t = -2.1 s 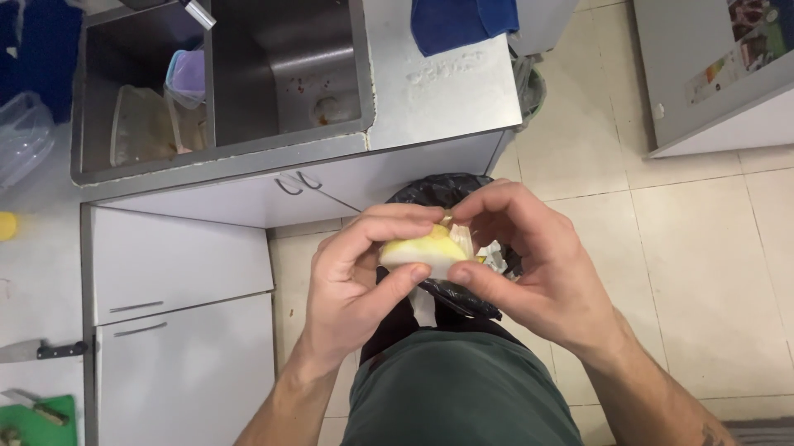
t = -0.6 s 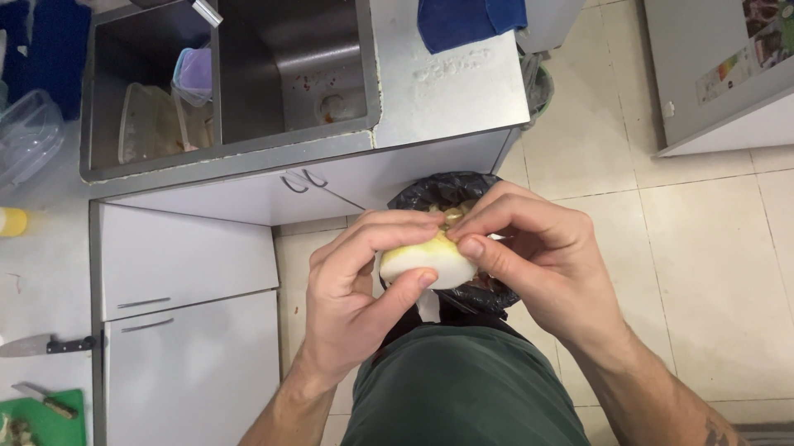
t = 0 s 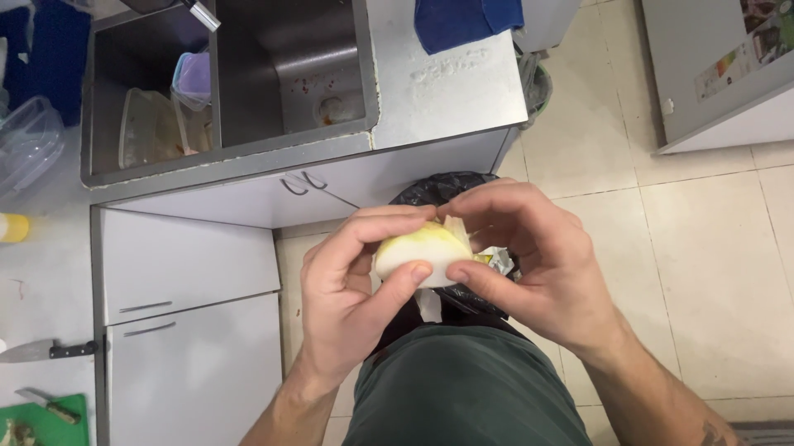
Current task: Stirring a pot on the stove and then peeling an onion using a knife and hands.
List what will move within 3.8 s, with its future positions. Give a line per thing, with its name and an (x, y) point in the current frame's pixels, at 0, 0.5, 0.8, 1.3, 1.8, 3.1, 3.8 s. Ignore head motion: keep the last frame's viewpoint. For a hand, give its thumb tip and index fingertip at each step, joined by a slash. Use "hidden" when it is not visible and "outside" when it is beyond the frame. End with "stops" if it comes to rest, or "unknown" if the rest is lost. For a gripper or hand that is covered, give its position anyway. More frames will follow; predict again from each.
left hand: (427, 262)/(421, 227) (408, 246)/(396, 214) (405, 244)/(393, 218) (406, 244)/(395, 217) (410, 247)/(392, 218) (410, 256)/(388, 228) (422, 254)/(408, 221)
right hand: (450, 271)/(459, 209) (464, 240)/(444, 211) (450, 256)/(438, 210) (440, 268)/(450, 227) (454, 255)/(453, 229) (475, 236)/(473, 248) (471, 240)/(458, 212)

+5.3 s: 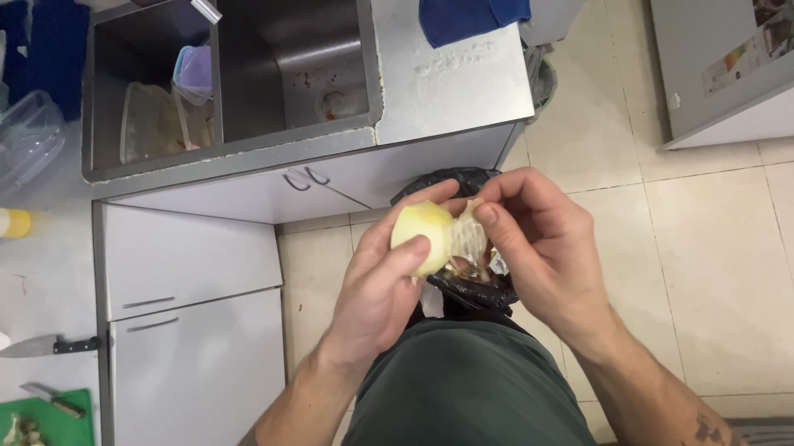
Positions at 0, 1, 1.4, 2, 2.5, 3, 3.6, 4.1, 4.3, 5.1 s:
onion half: (423, 238) (404, 246) (418, 251) (430, 261) (436, 264) (436, 260) (437, 251) (438, 243) (438, 242) (429, 247)
translucent piece of onion skin: (468, 233) (473, 253) hidden hidden hidden hidden hidden hidden hidden hidden
left hand: (430, 237)/(451, 186) (408, 248)/(435, 209) (427, 257)/(443, 227) (426, 247)/(446, 231) (434, 249)/(452, 229) (440, 240)/(451, 220) (444, 230)/(452, 214) (447, 219)/(452, 206) (449, 218)/(451, 204) (439, 218)/(443, 209)
right hand: (480, 206)/(479, 213) (498, 242)/(489, 242) (483, 218)/(487, 213) (435, 292)/(460, 243) (442, 300)/(479, 261) (455, 271)/(465, 246) (459, 272)/(465, 239) (468, 236)/(468, 233) (462, 244)/(462, 239) (458, 239)/(459, 242)

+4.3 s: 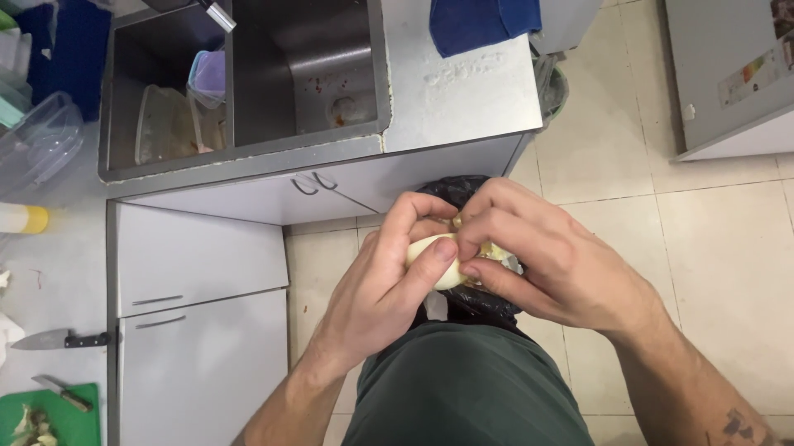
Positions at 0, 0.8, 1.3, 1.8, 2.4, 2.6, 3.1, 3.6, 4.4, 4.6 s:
onion half: (439, 260) (430, 264) (420, 257) (418, 236) (416, 219) (408, 216) (403, 218) (411, 233) (415, 239) (415, 240)
pale yellow onion peel: hidden hidden (462, 263) (466, 257) (500, 219) (493, 229) hidden hidden hidden hidden
left hand: (450, 238)/(454, 221) (440, 237)/(446, 226) (408, 211)/(450, 225) (399, 206)/(450, 213) (392, 202)/(431, 174) (384, 203)/(415, 174) (401, 239)/(394, 187) (417, 274)/(399, 202) (421, 287)/(401, 208) (422, 288)/(401, 210)
right hand: (463, 263)/(463, 258) (460, 259)/(461, 260) (471, 262)/(480, 265) (495, 245)/(473, 236) (508, 172)/(495, 166) (491, 196)/(480, 198) (470, 200)/(465, 185) (427, 268)/(453, 238) (428, 273)/(458, 243) (434, 277)/(462, 233)

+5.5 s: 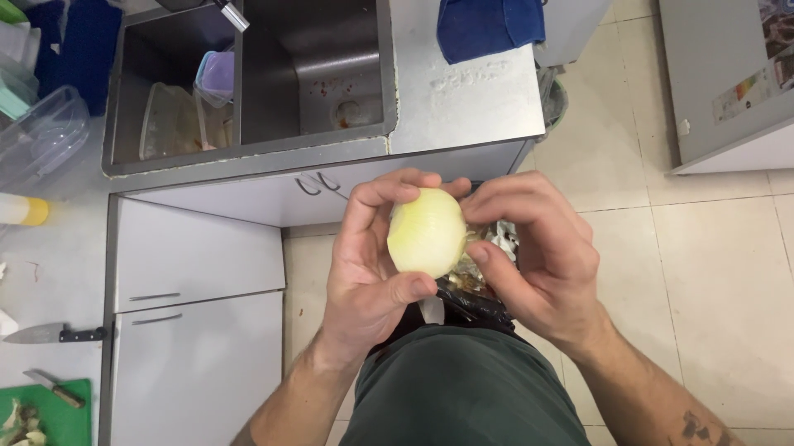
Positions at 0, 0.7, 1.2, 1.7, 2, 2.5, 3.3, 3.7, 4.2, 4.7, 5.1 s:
onion half: (427, 233) (407, 215) (353, 246) (223, 312) (144, 370) outside outside outside hidden hidden hidden
onion half: outside outside outside outside outside outside outside outside outside (148, 368) (348, 293)
left hand: (433, 281)/(412, 200) (360, 205)/(405, 188) (324, 230)/(351, 220) (230, 323)/(207, 286) (146, 382)/(126, 354) outside outside (78, 436)/outside outside (179, 385)/(132, 343) (360, 319)/(340, 261)
right hand: (471, 241)/(473, 216) (494, 243)/(497, 240) (489, 234)/(485, 232) (469, 258)/(478, 256) (361, 293)/(372, 293) (257, 265)/(268, 267) (221, 256)/(234, 253) (201, 313)/(220, 307) (77, 415)/(81, 400) (142, 386)/(132, 381) (354, 298)/(353, 293)

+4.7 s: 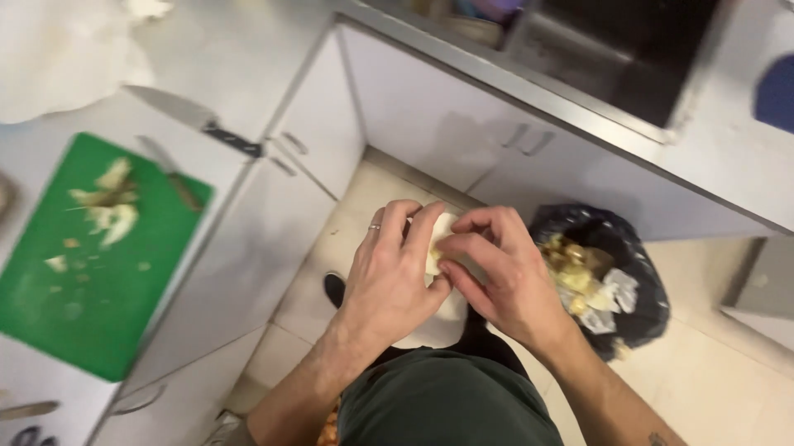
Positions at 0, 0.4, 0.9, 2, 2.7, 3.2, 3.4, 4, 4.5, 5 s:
onion half: (440, 243) (704, 296) (705, 315) outside outside outside outside outside outside outside
left hand: (432, 274)/(441, 208) (675, 322)/(721, 263) (711, 346)/(707, 288) outside outside outside outside outside outside outside
right hand: (444, 261)/(439, 250) (723, 307)/(726, 302) (665, 300)/(657, 304) outside outside outside outside outside outside outside

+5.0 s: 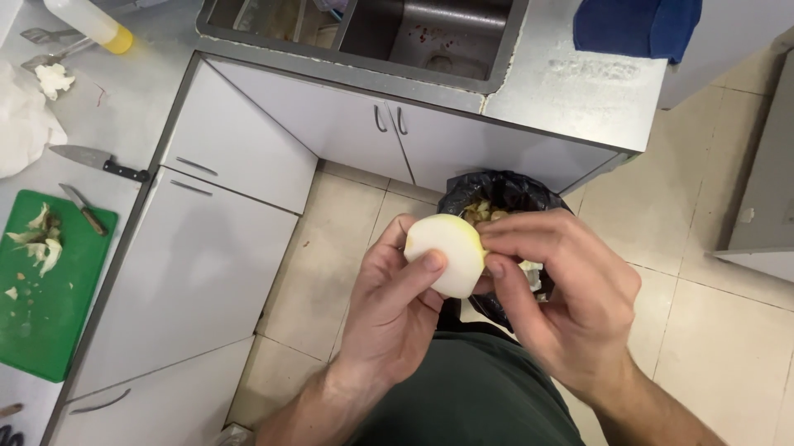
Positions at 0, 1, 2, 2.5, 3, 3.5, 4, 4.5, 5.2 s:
onion half: (444, 255) (452, 258) (430, 242) (444, 251) (454, 232) (467, 177) (482, 144) (499, 139) (529, 118)
pale yellow onion peel: hidden (472, 253) (464, 232) (462, 220) (468, 203) (501, 189) (554, 198) hidden hidden
left hand: (440, 251)/(428, 247) (462, 256)/(468, 224) (424, 213)/(460, 214) (433, 203)/(458, 218) (438, 191)/(465, 204) (466, 145)/(481, 151) (483, 105)/(514, 122) (497, 95)/(526, 115) (512, 97)/(541, 82)
right hand: (489, 256)/(487, 243) (480, 243)/(483, 266) (467, 238)/(465, 225) (463, 221)/(462, 216) (473, 208)/(473, 206) (482, 193)/(486, 178) (549, 196)/(553, 190) (524, 160)/(567, 143) (533, 166)/(574, 155)

